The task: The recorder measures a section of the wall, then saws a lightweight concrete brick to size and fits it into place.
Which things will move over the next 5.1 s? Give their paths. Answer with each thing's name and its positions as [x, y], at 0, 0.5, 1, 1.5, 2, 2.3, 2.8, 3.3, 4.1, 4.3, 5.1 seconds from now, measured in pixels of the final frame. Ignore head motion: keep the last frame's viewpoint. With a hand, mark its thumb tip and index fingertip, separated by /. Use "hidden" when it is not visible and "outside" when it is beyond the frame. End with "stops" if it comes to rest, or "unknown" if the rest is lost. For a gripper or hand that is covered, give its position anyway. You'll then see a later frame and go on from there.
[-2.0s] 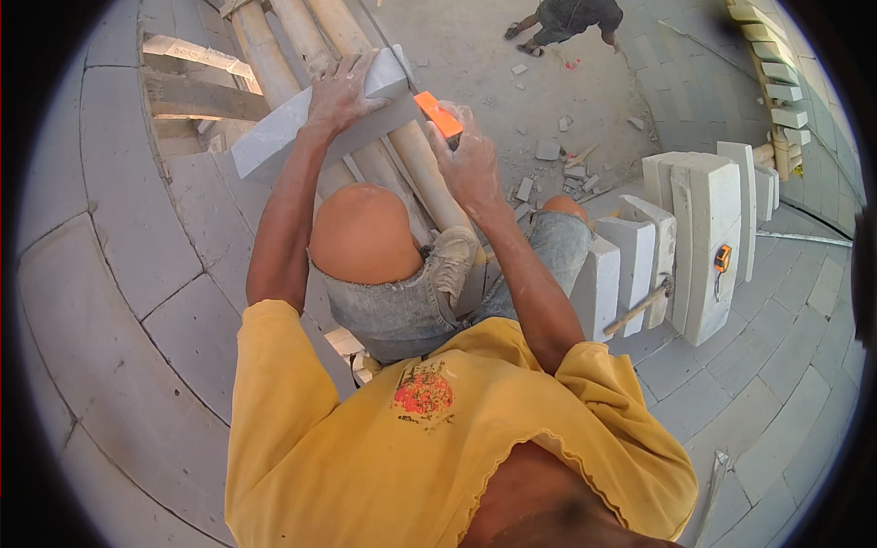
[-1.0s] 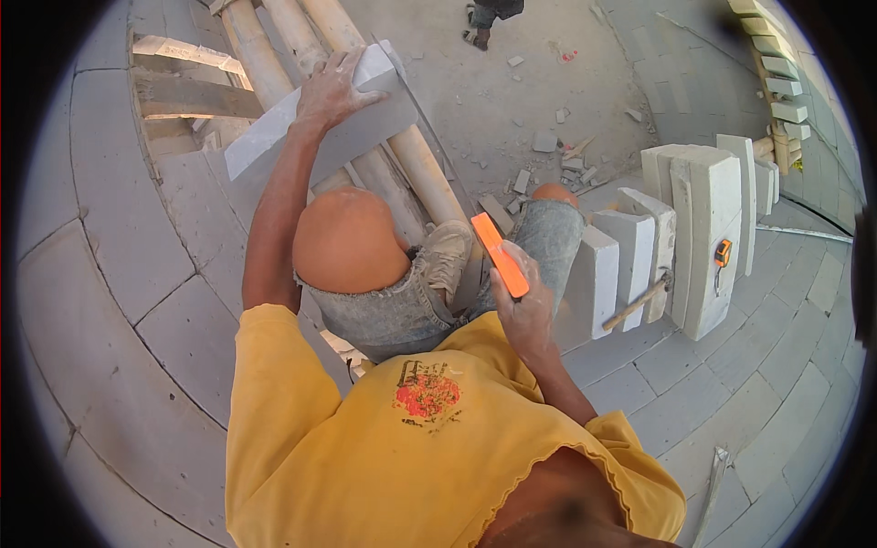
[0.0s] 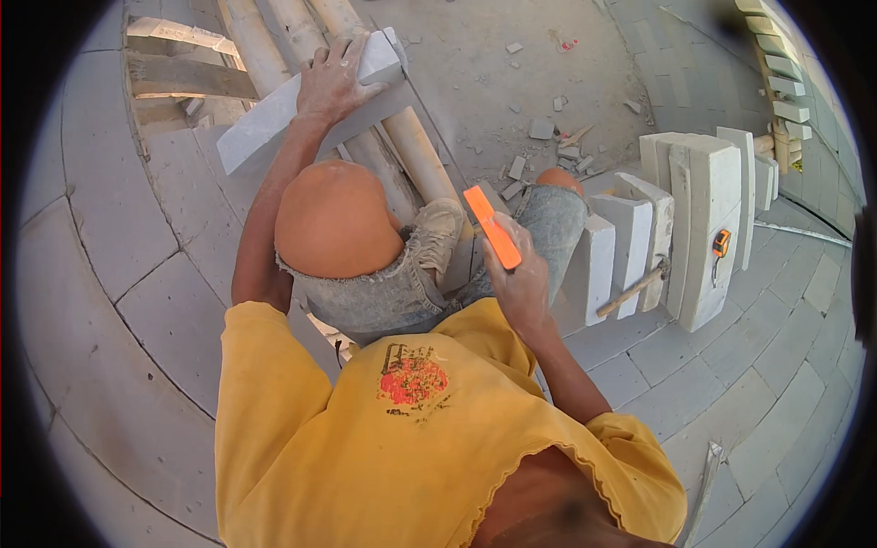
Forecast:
light grey concrete brick: [312, 110] [317, 108] [320, 89] [319, 92] [315, 94] [318, 96] [321, 93] [332, 87] [333, 86] [320, 94] [340, 91]
hand saw with orange handle: [469, 195] [439, 117] [459, 134] [498, 181] [495, 135] [475, 113] [494, 135] [462, 95] [463, 99] [479, 163] [457, 87]
left hand: [382, 85]/[366, 32] [368, 99]/[375, 38] [371, 82]/[389, 28] [375, 85]/[365, 27] [368, 88]/[357, 31] [366, 90]/[357, 36] [372, 87]/[361, 30] [382, 83]/[371, 25] [383, 78]/[375, 21] [364, 90]/[354, 38] [380, 87]/[375, 30]
right hand: [485, 244]/[499, 214] [438, 146]/[455, 120] [474, 165]/[487, 146] [511, 228]/[524, 201] [497, 178]/[506, 151] [475, 157]/[484, 133] [486, 172]/[495, 144] [452, 143]/[462, 121] [441, 138]/[458, 114] [450, 203]/[470, 177] [440, 112]/[451, 100]

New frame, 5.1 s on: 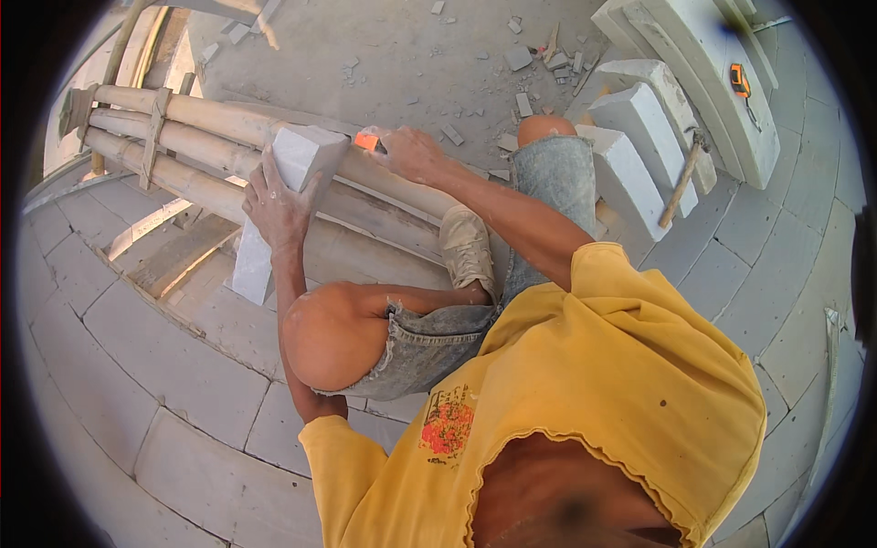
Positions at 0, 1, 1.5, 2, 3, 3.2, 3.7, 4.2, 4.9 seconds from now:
light grey concrete brick: [285, 208] [273, 206] [291, 195] [290, 193] [304, 307] [340, 373] [329, 488] [321, 521] [190, 467]
hand saw with orange handle: [359, 138] [792, 139] [755, 140] [753, 135] [844, 186] [844, 186] [844, 186] [844, 186] hidden
left hand: [312, 174]/[263, 142] [275, 227]/[229, 184] [268, 215]/[269, 220] [244, 212]/[267, 206] [316, 331]/[250, 305] [350, 396]/[280, 366] [365, 511]/[304, 488] [354, 544]/[304, 518] [211, 499]/[212, 488]
right hand: [375, 155]/[377, 133] [752, 152]/[773, 140] [732, 162]/[743, 141] [729, 156]/[747, 136] [655, 372]/[653, 363] [680, 393]/[681, 379] [723, 396]/[728, 341] [693, 295]/[666, 207] unknown

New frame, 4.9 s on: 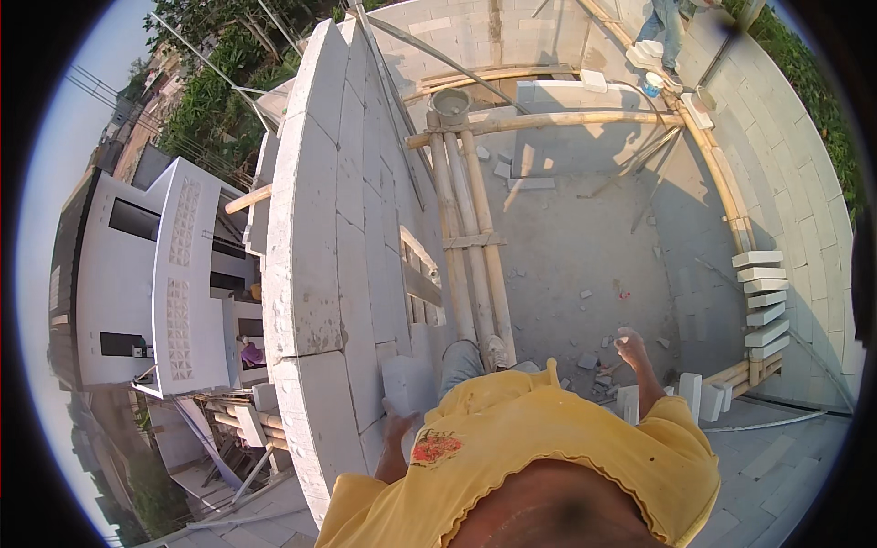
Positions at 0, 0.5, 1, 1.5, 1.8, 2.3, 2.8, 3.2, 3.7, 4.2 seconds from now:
light grey concrete brick: [408, 386] [404, 300] [402, 175] [401, 90] [365, 47] outside outside [315, 8] [327, 11] [331, 12]
left hand: [419, 406]/[380, 395] [410, 323]/[372, 306] [396, 185]/[362, 173] [387, 77]/[365, 82] [353, 43]/[330, 54] outside outside [311, 4]/[293, 0] [326, 7]/[312, 1] [331, 9]/[318, 4]
right hand: [616, 342]/[619, 330] [556, 284]/[558, 271] [564, 283]/[571, 278] [436, 97]/[452, 101] [392, 43]/[399, 56] outside [479, 86]/[490, 93] [502, 96]/[511, 101] [492, 91]/[501, 94] [496, 96]/[504, 98]

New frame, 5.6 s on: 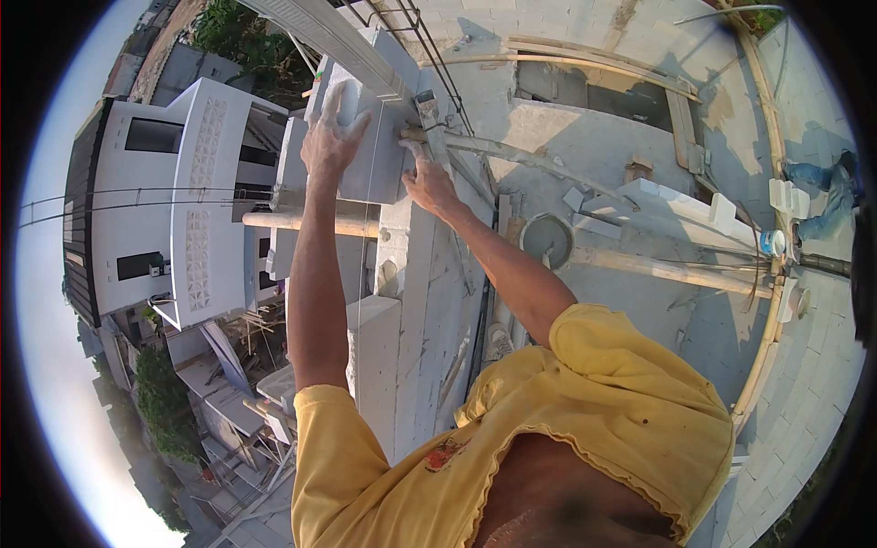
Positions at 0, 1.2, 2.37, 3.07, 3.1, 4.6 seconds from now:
light grey concrete brick: [367, 121] [313, 171] [349, 171] [375, 132] [374, 132] [367, 129]
trowel with wooden handle: [547, 258] [545, 266] [564, 271] stops
left hand: [371, 115]/[342, 84] [371, 129]/[351, 118] [415, 138]/[395, 123] [372, 112]/[342, 84] stops
right hand: [403, 178]/[407, 143] [546, 289]/[560, 284] [564, 299]/[572, 282] [404, 201]/[416, 167] [400, 195]/[413, 161] [386, 190]/[394, 144]

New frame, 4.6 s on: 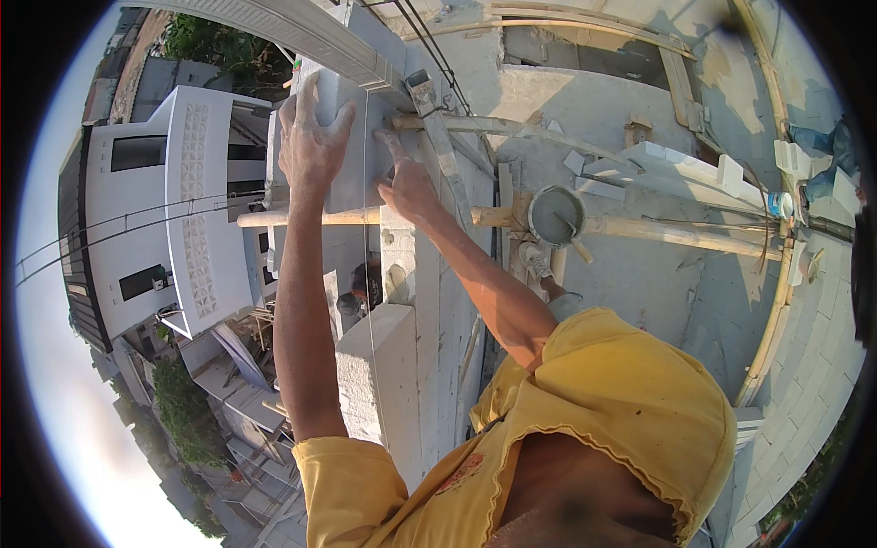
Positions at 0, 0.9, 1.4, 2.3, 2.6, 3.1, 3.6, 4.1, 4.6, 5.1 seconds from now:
light grey concrete brick: [351, 121] [351, 117] [353, 117] [351, 116] [346, 112] [341, 123] [347, 115] [349, 114] [339, 118] [210, 272]
left hand: [353, 107]/[314, 76] [353, 109]/[313, 78] [353, 110]/[313, 79] [364, 105]/[326, 77] [363, 103]/[327, 74] [357, 114]/[323, 86] [361, 106]/[327, 77] [362, 112]/[321, 74] [331, 123]/[284, 90] [182, 312]/[152, 280]
right hand: [381, 185]/[385, 133] [381, 183]/[382, 131] [402, 185]/[405, 145] [442, 83]/[434, 81] [432, 85]/[425, 79] [424, 88]/[423, 83] [429, 69]/[428, 65] [425, 75]/[428, 64] [576, 212]/[578, 208] [515, 242]/[513, 223]

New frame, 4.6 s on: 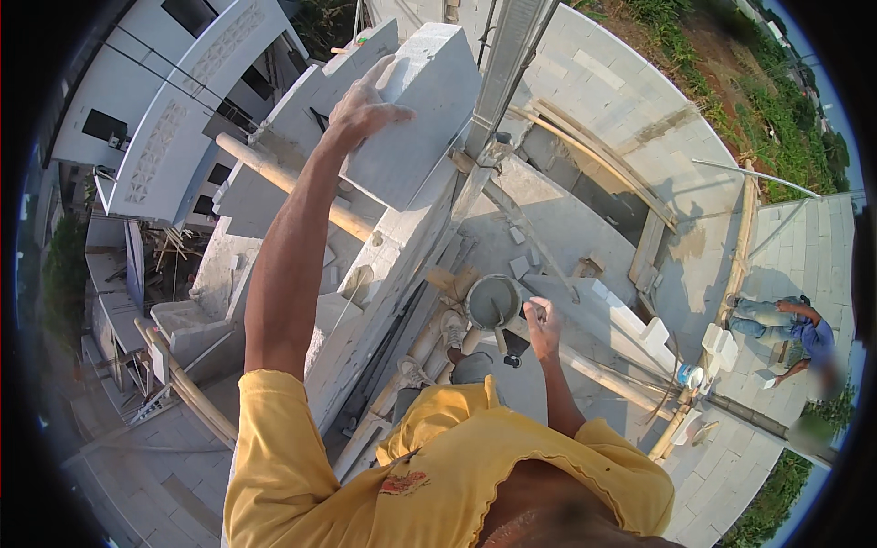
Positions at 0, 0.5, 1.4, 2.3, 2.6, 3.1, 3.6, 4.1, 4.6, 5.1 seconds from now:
light grey concrete brick: [415, 116] [242, 152] [139, 390] [160, 357] [144, 378] [148, 385] [137, 384] [181, 463] [268, 534] outside
left hand: [408, 116]/[392, 59] [193, 166]/[173, 114] [195, 438]/[155, 407] [205, 443]/[168, 395] [210, 458]/[158, 420] [228, 457]/[162, 434] [221, 463]/[160, 429] [224, 514]/[188, 462] outside/[284, 522] outside
right hand: [530, 303]/[532, 301] [486, 300]/[491, 285] [152, 392]/[131, 270] [123, 387]/[138, 280] [145, 337]/[166, 328] [153, 364]/[174, 361] [200, 485]/[215, 463] [311, 439]/[250, 330] [308, 531]/[245, 478] [328, 534]/[316, 529]

